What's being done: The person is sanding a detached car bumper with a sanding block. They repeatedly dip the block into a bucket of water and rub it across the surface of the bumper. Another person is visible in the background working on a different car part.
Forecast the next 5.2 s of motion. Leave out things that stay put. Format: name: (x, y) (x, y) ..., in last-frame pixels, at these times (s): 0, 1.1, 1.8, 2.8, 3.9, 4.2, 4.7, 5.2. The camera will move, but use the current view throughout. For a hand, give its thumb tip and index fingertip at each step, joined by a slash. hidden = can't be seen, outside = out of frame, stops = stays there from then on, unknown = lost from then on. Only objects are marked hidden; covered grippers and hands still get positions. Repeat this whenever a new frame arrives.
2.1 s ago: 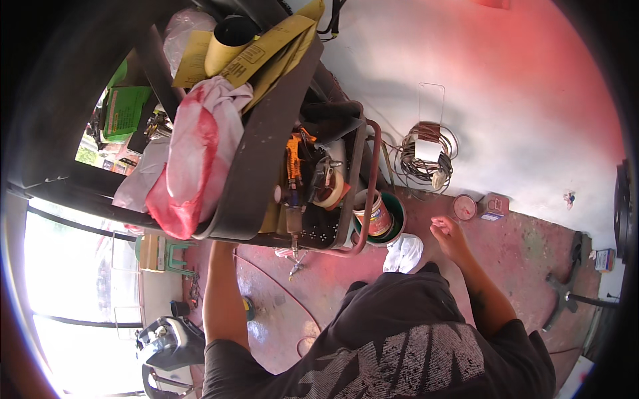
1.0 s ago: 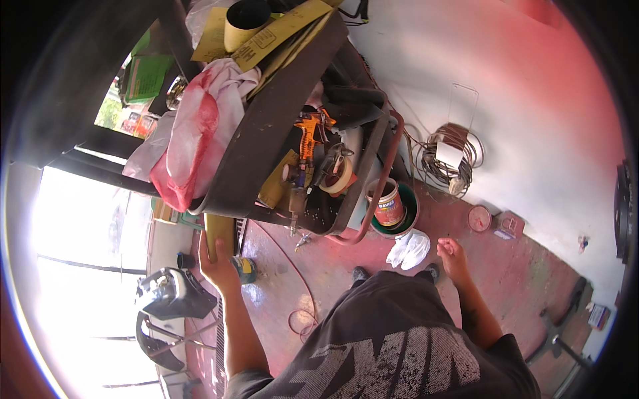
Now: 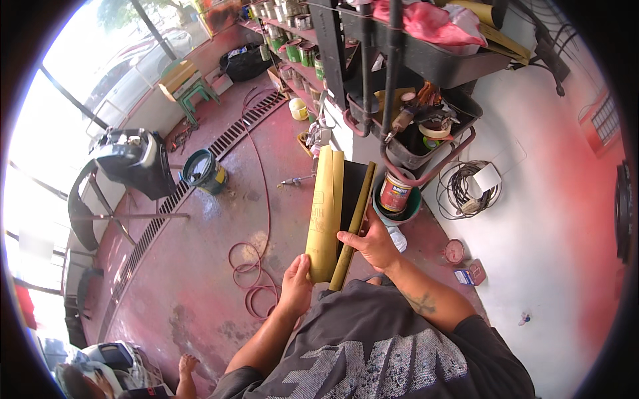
flat sandpaper sheet, black with yellow back: (349, 217) (300, 261) (260, 276) (302, 243) (329, 265) (330, 258) (331, 260) (330, 272)
rolled yellow sandpaper sheet: (323, 214) (349, 230) (454, 89) (442, 101) stops
left hand: (304, 257)/(315, 251) (267, 274)/(267, 276) (242, 293)/(225, 284) (283, 287)/(266, 262) (280, 264)/(271, 254) (290, 247)/(290, 238) (304, 259)/(306, 251) (297, 269)/(295, 262)
right hand: (339, 235)/(350, 201) (361, 229)/(353, 216) (463, 95)/(476, 86) (355, 262)/(329, 275) (332, 228)/(331, 220) (324, 231)/(323, 215) (315, 235)/(320, 224) (309, 249)/(314, 236)

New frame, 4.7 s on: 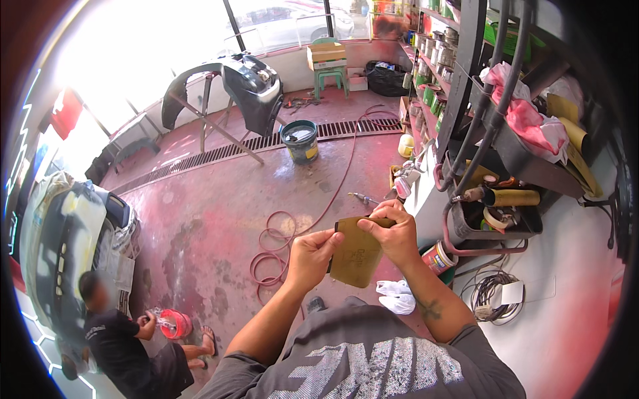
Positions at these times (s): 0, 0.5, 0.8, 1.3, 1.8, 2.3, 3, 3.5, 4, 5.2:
flat sandpaper sheet, black with yellow back: (356, 251) (349, 259) (349, 261) (340, 261) (335, 268) (341, 255) (334, 256) (327, 248) (320, 236) (305, 213)
left hand: (339, 234)/(344, 232) (329, 238)/(330, 234) (329, 238)/(330, 235) (311, 229)/(319, 231) (306, 228)/(308, 228) (313, 228)/(311, 224) (304, 223)/(305, 220) (289, 213)/(293, 211) (280, 206)/(283, 200) (293, 237)/(296, 240)
right hand: (359, 224)/(368, 220) (348, 230)/(358, 225) (349, 231)/(358, 228) (357, 232)/(361, 220) (364, 233)/(364, 233) (382, 222)/(383, 221) (361, 248)/(360, 252) (353, 250)/(352, 254) (353, 256)/(355, 263) (349, 251)/(347, 258)

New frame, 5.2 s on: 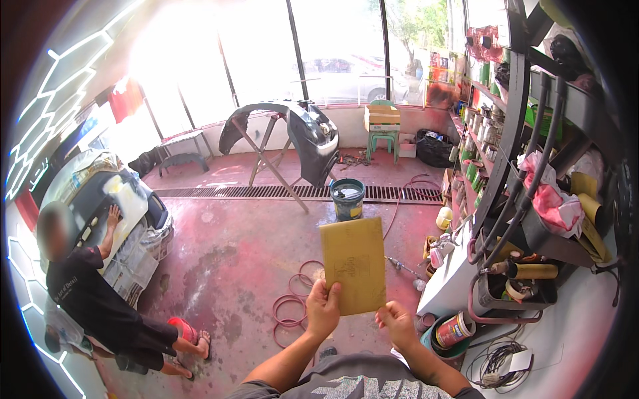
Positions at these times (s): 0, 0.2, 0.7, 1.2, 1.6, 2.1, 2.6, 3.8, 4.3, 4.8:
flat sandpaper sheet, black with yellow back: (353, 266) (371, 276) (370, 329) (371, 336) (387, 323) (371, 333) (392, 315) (435, 277) (379, 298) (375, 334)
left hand: (340, 285)/(341, 287) (368, 324)/(365, 321) (380, 304)/(377, 300) (384, 298)/(380, 300) (375, 306)/(373, 309) (385, 294)/(381, 288) (383, 302)/(379, 301) (340, 318)/(337, 318) (372, 294)/(372, 293) (380, 305)/(378, 297)
right hand: (385, 305)/(381, 311) (407, 286)/(403, 287) (387, 299)/(388, 300) (388, 294)/(391, 300) (413, 273)/(417, 282) (386, 286)/(390, 290) (416, 269)/(417, 275) (472, 250)/(470, 261) (372, 298)/(382, 285) (380, 295)/(392, 301)

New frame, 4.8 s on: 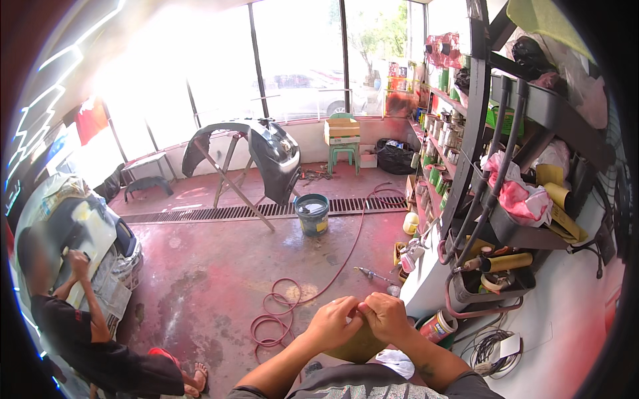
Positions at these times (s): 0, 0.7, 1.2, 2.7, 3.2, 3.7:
flat sandpaper sheet, black with yellow back: (359, 343) (396, 288) (372, 317) (355, 324) (347, 339) (346, 348)
left hand: (360, 315)/(356, 308) (325, 328)/(320, 323) (373, 350)/(377, 301) (336, 304)/(330, 303) (342, 319)/(334, 319) (340, 325)/(333, 327)
right hand: (358, 305)/(371, 310) (426, 253)/(429, 265) (380, 279)/(377, 290) (379, 303)/(370, 289) (347, 322)/(349, 321) (347, 330)/(346, 325)

